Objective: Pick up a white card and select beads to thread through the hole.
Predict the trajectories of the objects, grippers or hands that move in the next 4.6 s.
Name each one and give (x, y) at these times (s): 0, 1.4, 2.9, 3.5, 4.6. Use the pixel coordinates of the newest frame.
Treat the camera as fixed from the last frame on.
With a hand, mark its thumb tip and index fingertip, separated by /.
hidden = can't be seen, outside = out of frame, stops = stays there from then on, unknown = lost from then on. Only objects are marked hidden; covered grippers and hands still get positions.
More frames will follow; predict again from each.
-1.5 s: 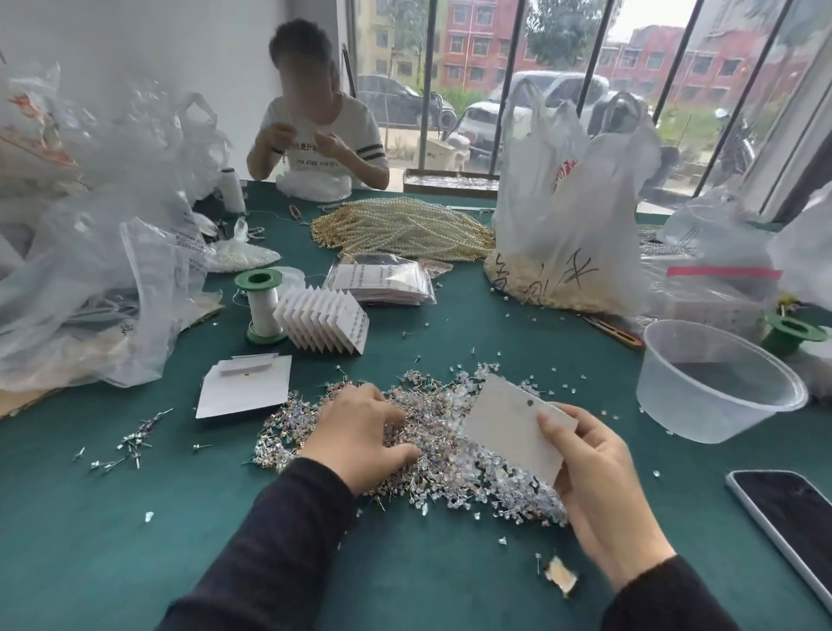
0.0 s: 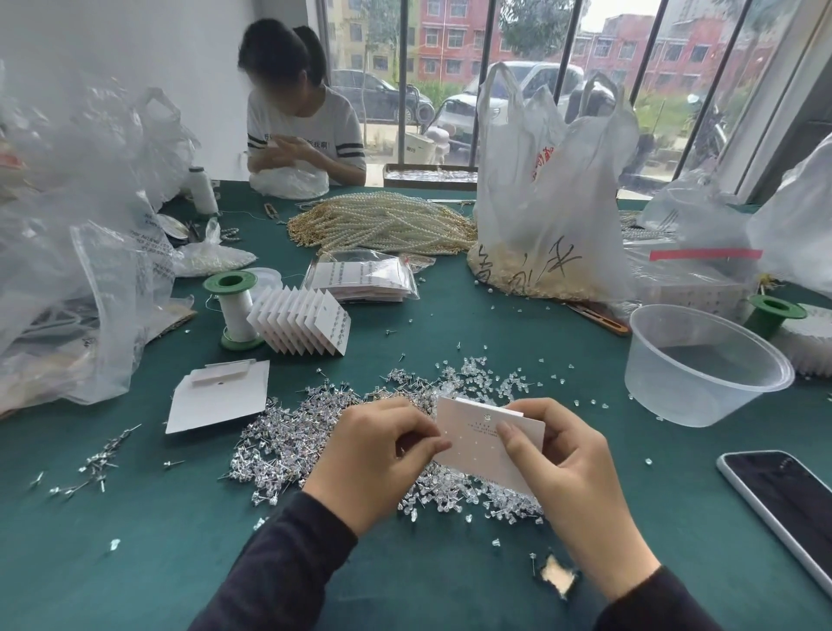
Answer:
white perforated earring card: (489, 445) (458, 396) (421, 388) (420, 389) (438, 398)
left hand: (451, 440)/(442, 440) (414, 403)/(421, 395) (440, 437)/(440, 430) (439, 438)/(439, 427) (450, 431)/(460, 432)
right hand: (491, 426)/(496, 426) (525, 401)/(510, 427) (524, 427)/(520, 430) (502, 435)/(501, 438) (459, 446)/(458, 452)

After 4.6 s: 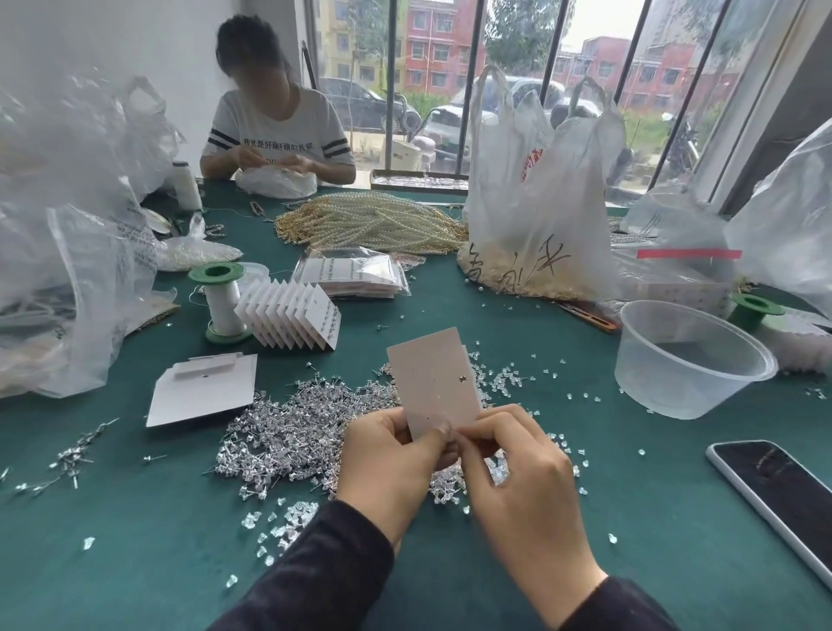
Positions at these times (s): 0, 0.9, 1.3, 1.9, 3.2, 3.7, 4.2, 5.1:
white perforated earring card: (435, 386) (438, 387) (443, 391) (442, 383) (444, 391) (444, 397) (451, 399) (516, 422)
left hand: (447, 420)/(458, 419) (448, 426)/(457, 423) (447, 424)/(458, 428) (453, 428)/(462, 421) (447, 423)/(466, 440) (437, 421)/(449, 451) (440, 427)/(446, 480) (375, 391)/(375, 397)
right hand: (457, 434)/(456, 440) (458, 437)/(460, 442) (458, 439)/(455, 444) (469, 427)/(460, 431) (460, 435)/(459, 440) (453, 445)/(448, 450) (455, 445)/(454, 456) (533, 394)/(533, 380)

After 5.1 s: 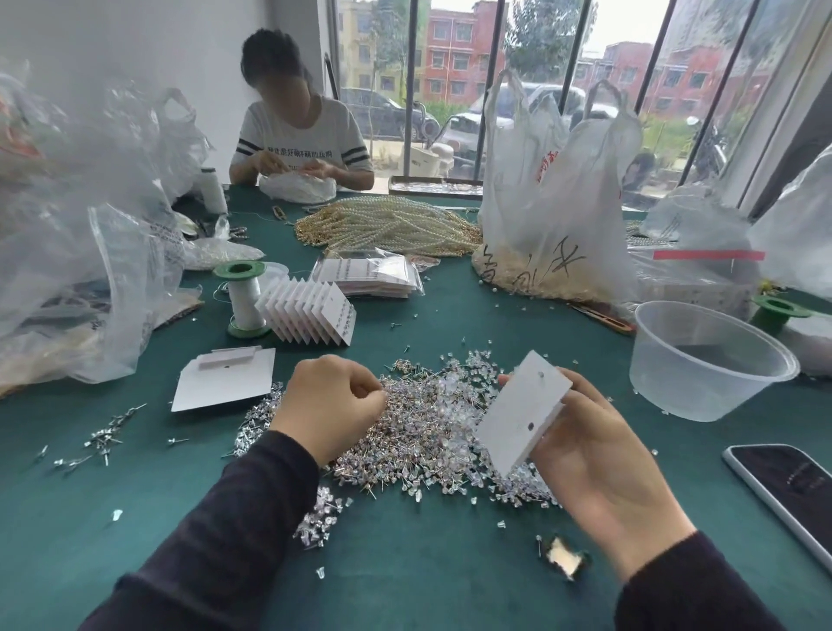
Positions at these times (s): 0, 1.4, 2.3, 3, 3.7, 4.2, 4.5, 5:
white perforated earring card: (523, 414) (469, 431) (458, 445) (459, 447) (446, 398) (424, 415) (429, 419) (447, 430)
left hand: (387, 383)/(386, 389) (400, 393)/(383, 408) (450, 432)/(449, 414) (450, 424)/(450, 429) (452, 406)/(473, 390) (428, 388)/(432, 384) (442, 393)/(454, 391) (459, 403)/(462, 414)
right hand: (540, 386)/(540, 373) (490, 399)/(449, 380) (459, 419)/(455, 400) (463, 414)/(462, 413) (459, 421)/(446, 402) (456, 397)/(457, 387) (434, 410)/(435, 392) (456, 400)/(455, 410)

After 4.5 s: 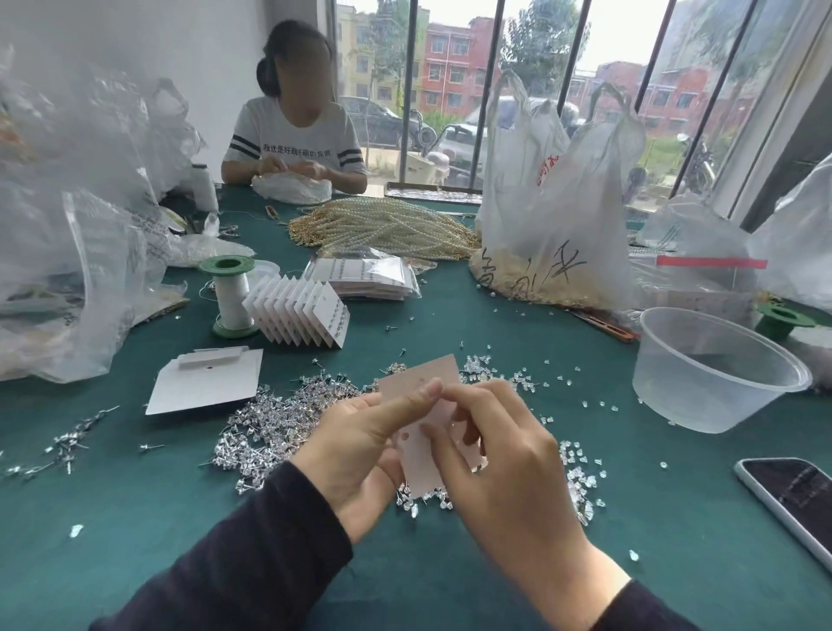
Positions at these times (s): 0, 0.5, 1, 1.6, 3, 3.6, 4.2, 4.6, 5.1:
white perforated earring card: (429, 424) (448, 437) (434, 447) (429, 440) (440, 460) (436, 459) (444, 466) stops
left hand: (444, 396)/(456, 395) (463, 407)/(464, 420) (431, 421)/(435, 426) (425, 404)/(426, 415) (438, 413)/(428, 440) (435, 411)/(424, 438) (444, 416)/(419, 462) (440, 412)/(428, 452) (459, 422)/(438, 449)
right hand: (434, 414)/(436, 395) (458, 404)/(457, 416) (503, 429)/(499, 433) (519, 399)/(520, 409) (450, 436)/(446, 437) stops

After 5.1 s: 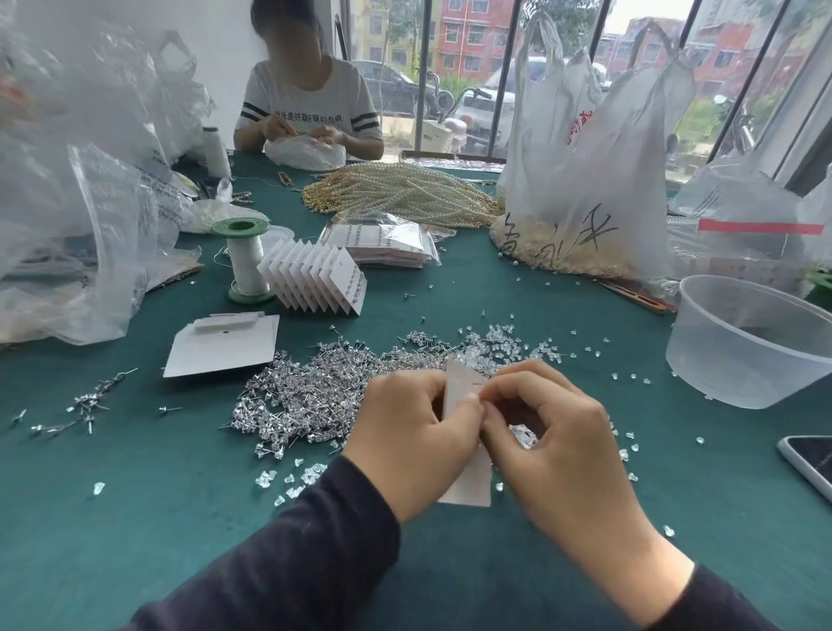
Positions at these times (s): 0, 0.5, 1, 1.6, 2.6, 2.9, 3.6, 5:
white perforated earring card: (467, 433) (565, 366) (519, 404) (527, 404) (530, 406) (541, 414) (526, 408) (485, 410)
left hand: (488, 390)/(462, 419) (427, 389)/(420, 388) (470, 371)/(470, 376) (315, 340)/(329, 332) (438, 381)/(430, 374) (485, 398)/(497, 382) (503, 421)/(507, 418) (486, 390)/(504, 394)
right hand: (476, 400)/(471, 408) (571, 340)/(572, 341) (515, 381)/(471, 366) (515, 389)/(486, 371) (522, 388)/(486, 369) (560, 418)/(498, 379) (503, 386)/(498, 386) (489, 395)/(485, 396)

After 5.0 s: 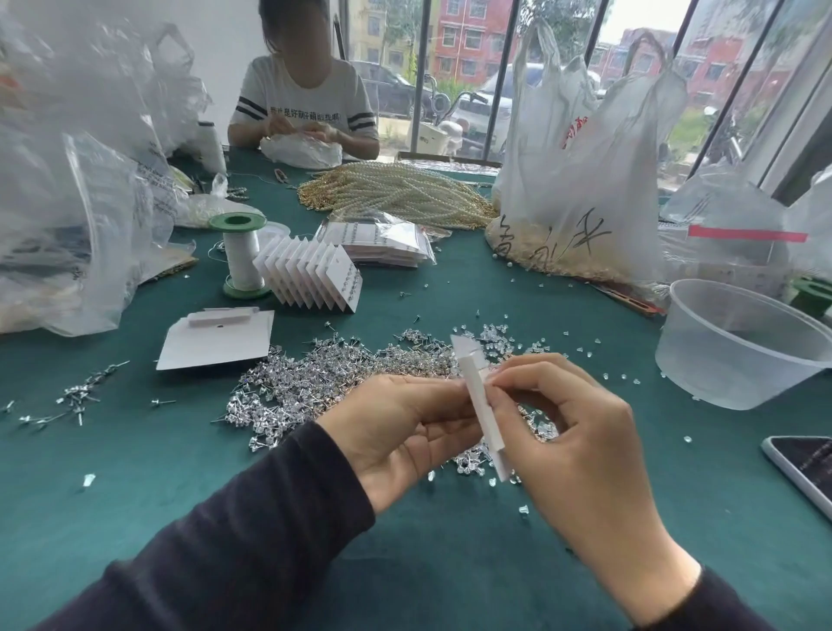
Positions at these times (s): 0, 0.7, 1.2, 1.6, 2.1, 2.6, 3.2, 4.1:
white perforated earring card: (481, 406) (467, 411) (433, 379) (440, 397) (451, 398) (460, 390) (496, 325) (496, 352)
left hand: (483, 386)/(499, 391) (478, 407)/(488, 395) (433, 371)/(432, 365) (428, 386)/(441, 379) (439, 389)/(448, 389) (457, 356)/(456, 385) (440, 381)/(426, 387) (411, 326)/(398, 342)
right hand: (485, 392)/(481, 392) (483, 396)/(480, 392) (535, 402)/(523, 403) (561, 409)/(550, 422) (573, 413)/(572, 421) (463, 366)/(452, 372) (533, 339)/(503, 343) (495, 370)/(500, 393)

